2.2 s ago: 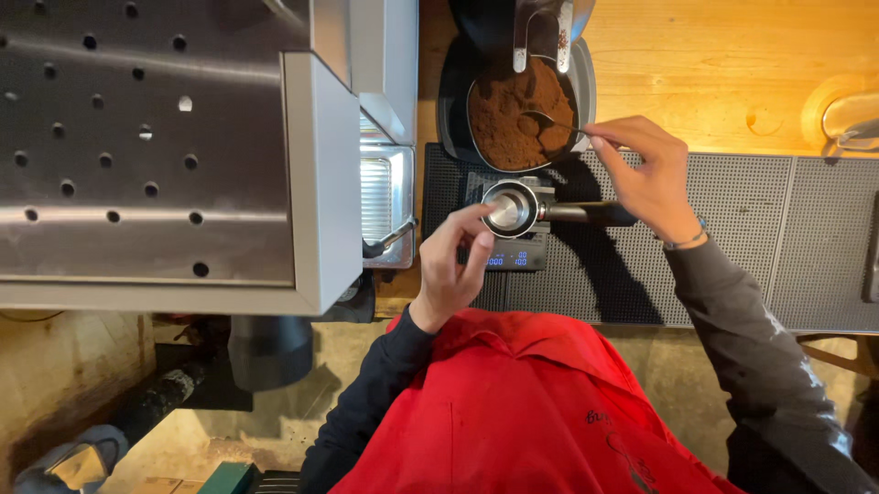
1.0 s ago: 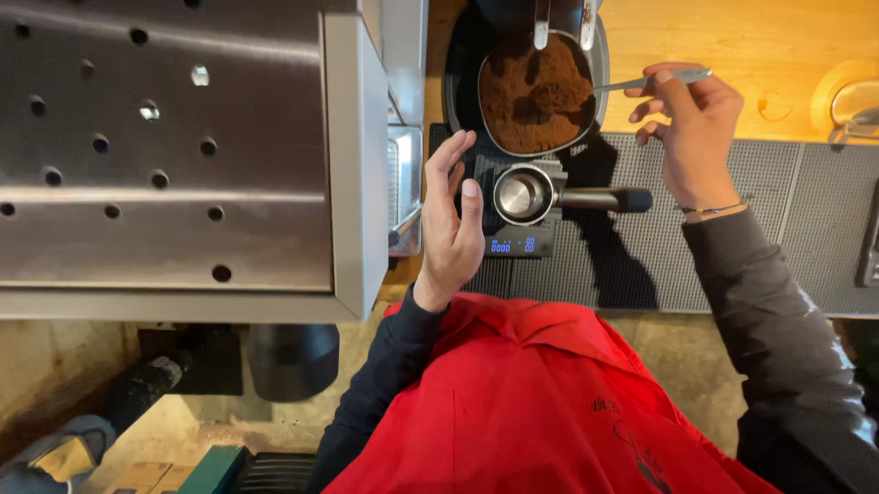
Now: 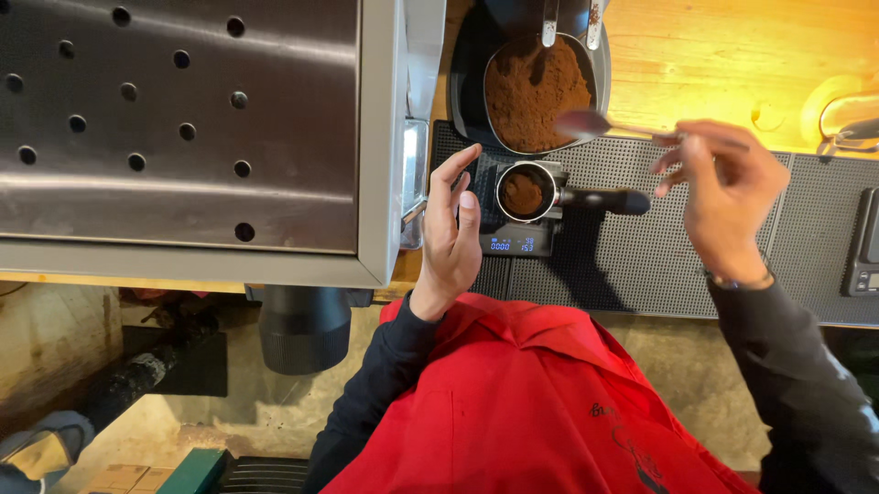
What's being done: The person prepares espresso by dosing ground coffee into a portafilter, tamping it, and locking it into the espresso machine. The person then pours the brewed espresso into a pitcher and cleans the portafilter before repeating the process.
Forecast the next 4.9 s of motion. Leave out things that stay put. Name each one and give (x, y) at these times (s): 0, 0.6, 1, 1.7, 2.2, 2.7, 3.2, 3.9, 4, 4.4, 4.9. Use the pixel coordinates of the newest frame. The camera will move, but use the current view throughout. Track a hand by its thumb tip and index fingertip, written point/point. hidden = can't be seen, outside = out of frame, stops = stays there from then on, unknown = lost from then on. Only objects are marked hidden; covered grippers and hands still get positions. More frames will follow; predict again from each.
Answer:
metal spoon: (639, 130) (627, 109) (604, 168) (613, 173) (600, 179) (599, 178) (622, 171) (603, 179) (614, 175) (607, 95) (595, 130)
left hand: (465, 192)/(471, 153) (470, 192)/(479, 155) (472, 196)/(482, 160) (468, 199)/(482, 167) (468, 198)/(484, 169) (467, 198)/(484, 169) (469, 200)/(486, 173) (470, 200)/(486, 175) (470, 200)/(486, 175) (469, 210)/(484, 184) (468, 266)/(478, 238)
right hand: (684, 138)/(672, 134) (660, 108)/(655, 109) (648, 171)/(639, 167) (664, 167)/(654, 166) (645, 181)/(637, 177) (645, 179)/(636, 175) (675, 163)/(666, 164) (651, 165)/(642, 164) (667, 159)/(658, 156) (648, 93)/(644, 87) (570, 224)/(600, 210)

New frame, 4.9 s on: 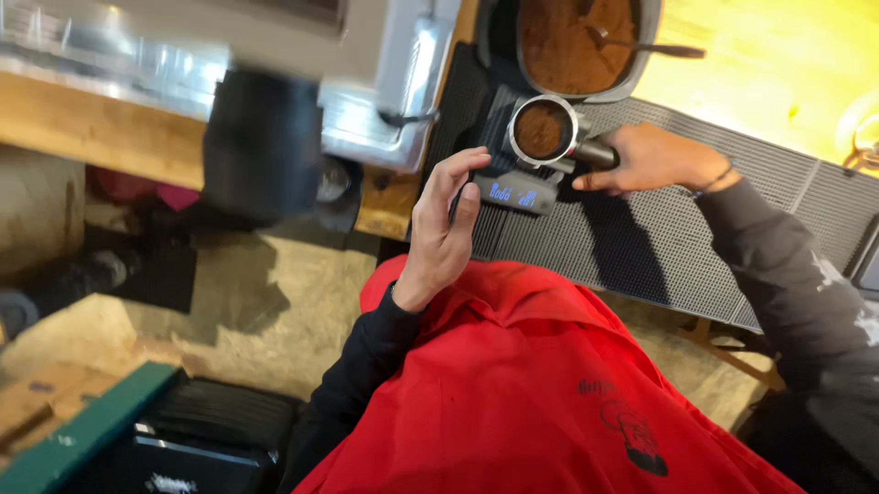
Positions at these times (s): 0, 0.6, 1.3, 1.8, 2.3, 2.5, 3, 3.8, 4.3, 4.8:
black-handled portafilter: (573, 145) (376, 250) (298, 255) (327, 255) (298, 253) (285, 253) (288, 254) (294, 254) (279, 255) (274, 255)
metal dosing ring: (543, 129) (412, 225) (338, 233) (297, 233) (381, 234) (412, 222) (418, 218) stops
round black coffee distributor: hidden (329, 181) (329, 181) (329, 181) (329, 181) (329, 181) (293, 227) (293, 233) (283, 229) (310, 178)
left hand: (468, 188)/(484, 162) (301, 234)/(299, 272) (295, 286)/(302, 283) (356, 295)/(352, 304) (346, 292)/(333, 304) (344, 287)/(323, 303) (349, 288)/(328, 306) (354, 292)/(340, 306) (345, 285)/(323, 304) (343, 287)/(320, 304)
right hand: (580, 182)/(613, 175) (419, 276)/(433, 264) (325, 263)/(339, 265) (282, 250)/(303, 207) (337, 235)/(387, 210) (371, 215)/(414, 199) (296, 246)/(269, 208) (282, 253)/(284, 217) (271, 233)/(291, 196) (294, 198)/(303, 153)

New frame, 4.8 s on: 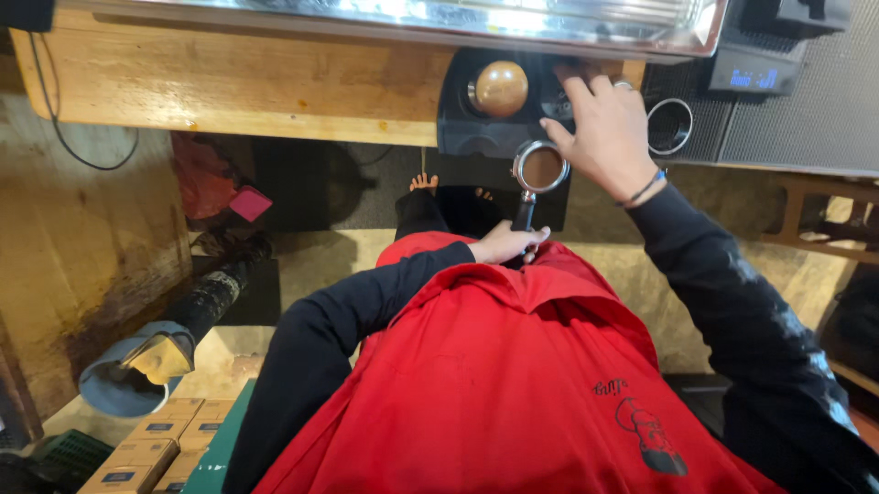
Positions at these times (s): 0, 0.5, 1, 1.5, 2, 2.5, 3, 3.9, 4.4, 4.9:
black-handled portafilter: (532, 193) (523, 213) (525, 219) (526, 207) (527, 183) (508, 209) outside outside outside outside
wooden-handled tamper: (499, 89) (527, 151) (534, 156) (520, 132) (498, 82) stops
left hand: (550, 229)/(531, 251) (542, 240)/(532, 256) (546, 250)/(537, 261) (548, 238)/(540, 254) (546, 240)/(527, 219) (535, 230)/(504, 158) (473, 271)/(452, 242) (421, 200)/(432, 190) (466, 278)/(458, 231) (391, 243)/(385, 254)
right hand: (541, 128)/(560, 71) (520, 175)/(533, 173) (533, 187)/(530, 191) (532, 150)/(517, 118) (547, 179)/(575, 168) (497, 260)/(503, 267) (442, 2)/(453, 6) outside (379, 84)/(375, 83) (328, 248)/(329, 166)

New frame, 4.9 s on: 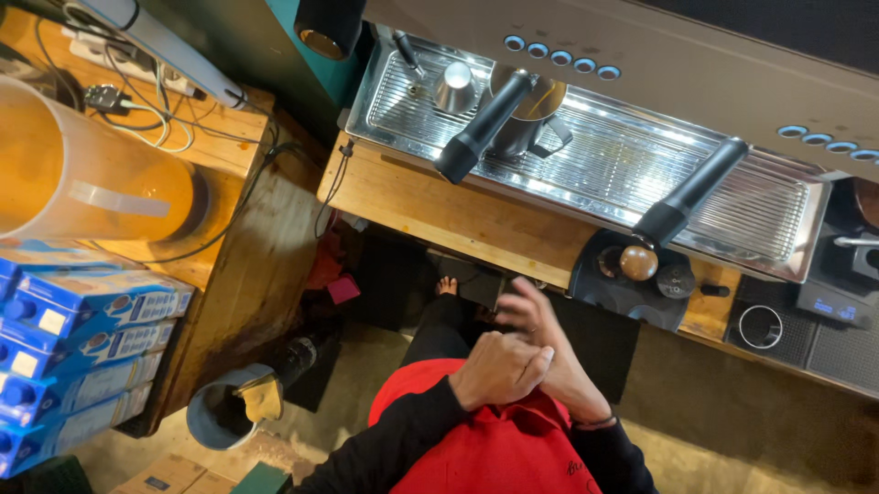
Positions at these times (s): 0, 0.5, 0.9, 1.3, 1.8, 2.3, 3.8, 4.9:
steel pitcher: (522, 113) (522, 113) (522, 113) (522, 113) (522, 113) (527, 115) (690, 168) hidden
black-handled portafilter: (492, 118) (492, 118) (492, 118) (492, 118) (492, 118) (492, 118) (492, 118) (214, 340)
left hand: (546, 351)/(529, 361) (527, 349)/(519, 383) (530, 321)/(512, 322) (461, 225)/(482, 263) (454, 225)/(456, 232) (467, 247)/(472, 243) (537, 313)/(540, 301) (273, 410)/(251, 420)
right hand: (510, 341)/(519, 286) (506, 360)/(515, 272) (498, 285)/(523, 277) (493, 260)/(503, 252) (523, 206)/(553, 190) (558, 138)/(550, 152) (670, 236)/(666, 242) (261, 360)/(275, 359)

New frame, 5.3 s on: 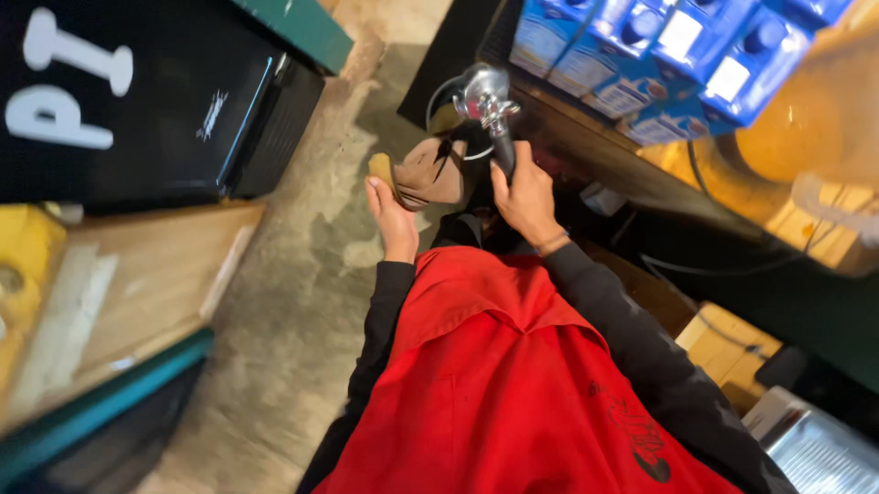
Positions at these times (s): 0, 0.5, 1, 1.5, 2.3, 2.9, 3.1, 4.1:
black-handled portafilter: (496, 126) (475, 142) (477, 141) (479, 137) (474, 132) (475, 124) (480, 134) (487, 136)
tan cleaning cloth: (423, 174) (419, 174) (459, 95) (458, 126) (452, 131) (435, 140) (441, 138) (459, 102)
left hand: (376, 172)/(370, 167) (385, 158)/(369, 165) (456, 135)/(426, 84) (424, 91)/(428, 71) (440, 107)/(411, 86) (412, 119)/(407, 122) (435, 132)/(400, 117) (458, 113)/(480, 43)
right hand: (497, 167)/(510, 161) (491, 174)/(500, 158) (484, 189)/(482, 188) (476, 166)/(479, 167) (471, 184)/(474, 182) (485, 169)/(499, 158) (485, 178)/(498, 167) (484, 207)/(485, 200)

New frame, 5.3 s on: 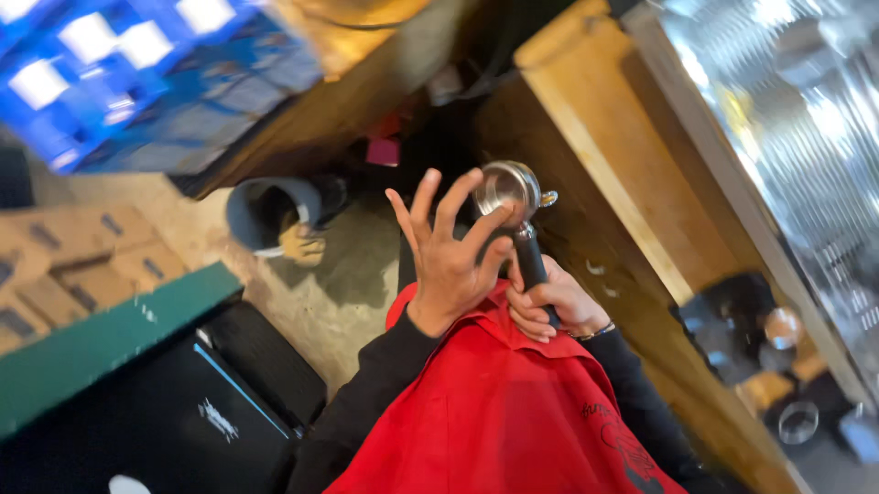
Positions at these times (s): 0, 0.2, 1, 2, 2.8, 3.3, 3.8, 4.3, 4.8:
metal dosing ring: (798, 421) (798, 421) (798, 421) outside outside stops
black-handled portafilter: (519, 226) (649, 329) outside outside outside stops
left hand: (507, 240)/(508, 206) (631, 283)/(597, 237) (820, 448)/(796, 445) outside (848, 472)/outside outside outside outside outside
right hand: (525, 304)/(517, 293) (619, 389)/(614, 373) outside outside outside outside outside outside outside

